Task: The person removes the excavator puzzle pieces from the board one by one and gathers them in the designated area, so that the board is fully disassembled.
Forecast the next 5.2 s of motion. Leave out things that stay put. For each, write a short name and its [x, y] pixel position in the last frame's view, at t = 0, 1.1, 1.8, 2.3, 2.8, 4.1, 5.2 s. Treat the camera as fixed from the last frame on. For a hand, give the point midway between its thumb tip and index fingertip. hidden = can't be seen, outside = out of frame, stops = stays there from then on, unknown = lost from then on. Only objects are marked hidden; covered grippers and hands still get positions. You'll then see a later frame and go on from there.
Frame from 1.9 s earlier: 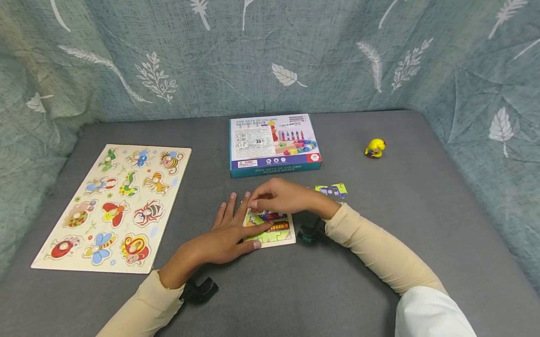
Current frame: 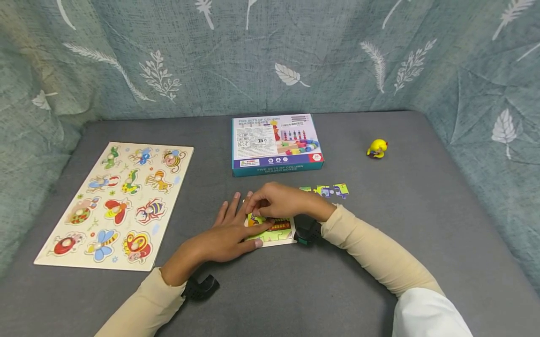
green and orange jigsaw piece: [256, 219] [275, 206] [295, 206] [306, 210] stops
right hand: [242, 213] [261, 197] [281, 198] [290, 202] [293, 204] [284, 198] [267, 200]

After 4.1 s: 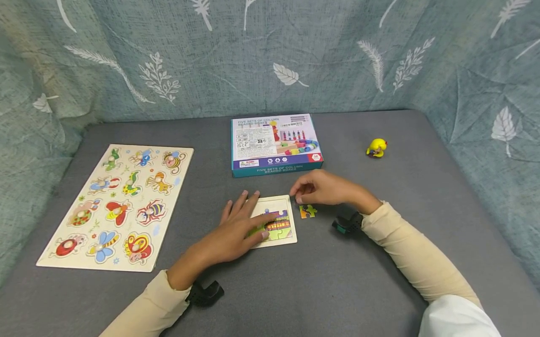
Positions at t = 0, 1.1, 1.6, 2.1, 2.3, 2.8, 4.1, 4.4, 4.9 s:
right hand: [284, 198] [267, 200] [262, 202] [259, 205] [258, 205] [258, 206] [260, 210] [258, 207] [267, 199]

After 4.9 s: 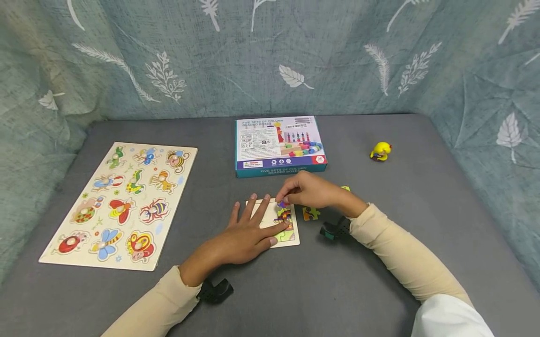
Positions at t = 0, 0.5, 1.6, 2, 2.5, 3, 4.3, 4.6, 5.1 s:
purple center jigsaw piece: [283, 211] [292, 210] [317, 211] [324, 212] stops
right hand: [270, 200] [277, 198] [302, 200] [309, 203] [312, 202] [313, 200] [301, 194] [291, 196] [280, 198]

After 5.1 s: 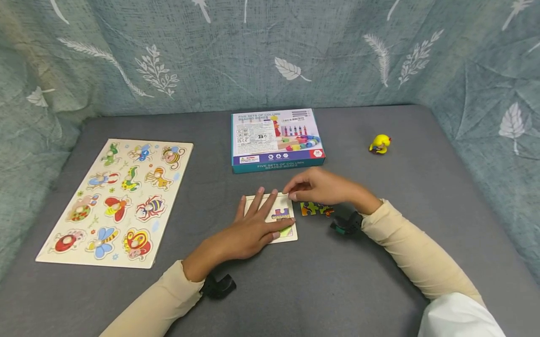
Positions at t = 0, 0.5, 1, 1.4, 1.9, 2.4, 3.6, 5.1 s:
purple and red striped jigsaw piece: [282, 213] [282, 213] [282, 213] [282, 213] [282, 213] [282, 213] [284, 213] [305, 202]
right hand: [277, 195] [270, 199] [266, 202] [265, 202] [266, 201] [266, 203] [268, 210] [289, 195]

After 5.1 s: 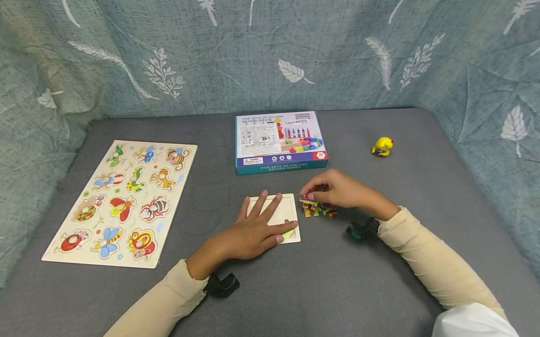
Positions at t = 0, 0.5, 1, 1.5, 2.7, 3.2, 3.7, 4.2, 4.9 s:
purple and red striped jigsaw piece: [309, 202] [320, 200] [332, 201] [340, 204] [348, 202] stops
right hand: [293, 196] [307, 195] [315, 195] [324, 198] [333, 196] [332, 196] [329, 192] [310, 192] [281, 199]

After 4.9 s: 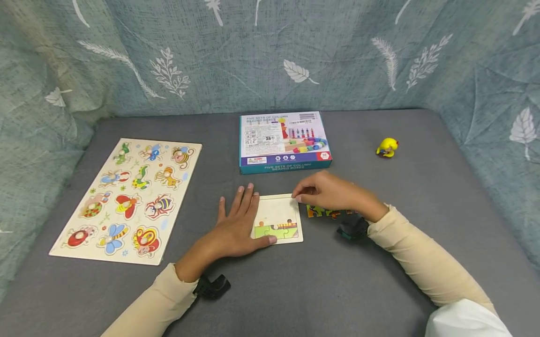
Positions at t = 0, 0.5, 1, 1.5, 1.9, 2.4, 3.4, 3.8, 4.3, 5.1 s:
green corner jigsaw piece: [262, 231] [262, 231] [262, 231] [262, 231] [262, 231] [262, 231] [262, 230] [264, 226] [275, 223] [294, 218]
right hand: [284, 199] [273, 205] [258, 214] [256, 217] [255, 219] [254, 217] [252, 224] [254, 218] [264, 213] [283, 209]

